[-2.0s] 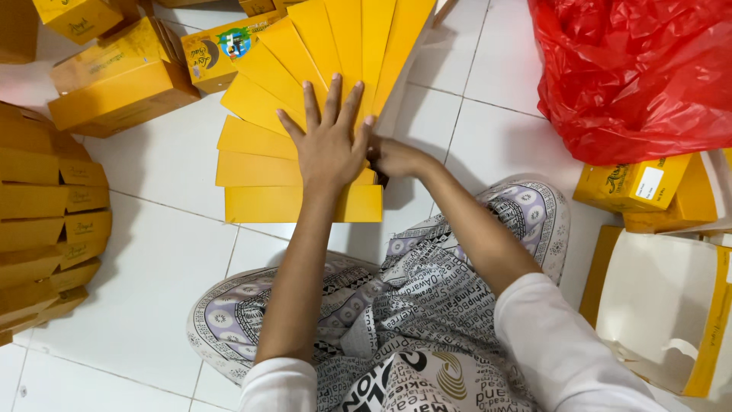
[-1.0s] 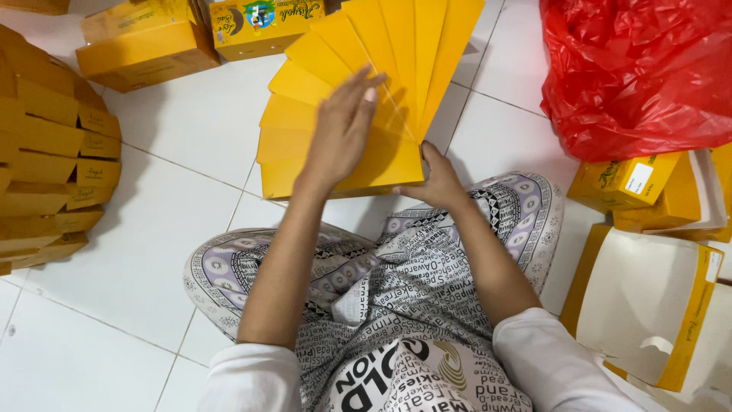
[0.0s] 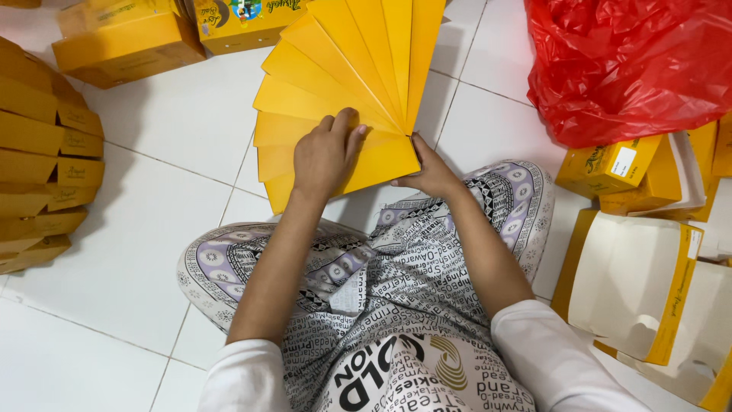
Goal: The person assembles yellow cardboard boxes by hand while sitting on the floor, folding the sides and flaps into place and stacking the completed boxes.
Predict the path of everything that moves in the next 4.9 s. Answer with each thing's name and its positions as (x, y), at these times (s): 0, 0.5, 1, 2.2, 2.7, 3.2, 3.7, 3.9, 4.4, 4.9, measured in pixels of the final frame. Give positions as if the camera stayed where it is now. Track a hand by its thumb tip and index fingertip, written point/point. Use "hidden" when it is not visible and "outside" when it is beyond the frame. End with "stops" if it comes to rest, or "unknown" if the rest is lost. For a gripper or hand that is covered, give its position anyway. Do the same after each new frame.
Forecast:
fanned stack of nested yellow boxes: (343, 97) (345, 95) (345, 95) (334, 111) (330, 100) (328, 109) (331, 116) (332, 110) (213, 95) (168, 133)
left hand: (366, 133)/(354, 122) (340, 110)/(342, 109) (359, 110)/(344, 122) (408, 107)/(394, 98) (419, 126)/(417, 88) (409, 136)/(407, 99) (408, 151)/(409, 117) (410, 159)/(407, 138) (325, 144)/(303, 101) (298, 65)/(262, 18)
right hand: (395, 191)/(397, 146) (396, 191)/(399, 147) (397, 192)/(399, 143) (398, 202)/(395, 144) (382, 196)/(385, 143) (385, 204)/(384, 146) (380, 219)/(381, 166) (374, 217)/(382, 172) (294, 187)/(291, 147) (295, 139)/(279, 95)

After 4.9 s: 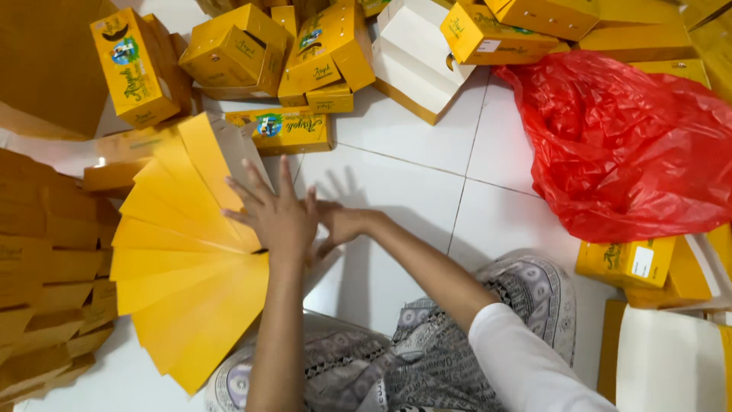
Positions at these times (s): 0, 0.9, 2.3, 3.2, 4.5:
open yellow box with white interior: (417, 59) (484, 99) (391, 330) (402, 268) (351, 224)
open yellow box with white interior: hidden hidden (483, 169) (460, 148) (395, 332)
closed yellow printed box: hidden (353, 85) (378, 166) stops
yellow printed box with cow picture: (278, 129) (318, 162) (325, 281) stops
left hand: (313, 198)/(281, 164) (386, 147)/(371, 135) (347, 317)/(381, 319) (362, 267)/(345, 242) (382, 317)/(396, 287)
right hand: (311, 262)/(295, 217) (456, 164)/(460, 162) (406, 321)/(421, 272) (469, 149)/(509, 104) (418, 313)/(411, 288)

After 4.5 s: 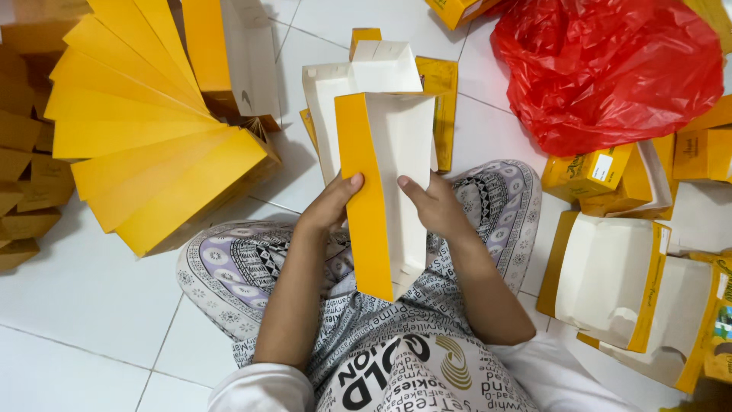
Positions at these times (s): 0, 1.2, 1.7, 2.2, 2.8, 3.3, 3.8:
open yellow box with white interior: (343, 86) (376, 123) (379, 129) (360, 119) (457, 74) (439, 81) (439, 81)
open yellow box with white interior: (387, 192) (428, 71) (447, 59) (399, 99) (469, 66) (445, 75) (445, 75)
closed yellow printed box: (366, 41) (366, 41) (366, 41) (366, 41) (352, 136) (362, 135) (373, 138)
left hand: (372, 180)/(383, 168) (374, 164)/(356, 149) (353, 172)/(373, 139) (332, 139)/(350, 115) (399, 188)/(384, 162) (364, 169)/(339, 127) (384, 155)/(360, 127)
right hand: (407, 183)/(400, 163) (409, 143)/(391, 147) (418, 132)/(407, 128) (384, 201)/(388, 207) (451, 133)/(439, 124) (380, 154)/(395, 133) (393, 179)/(410, 134)

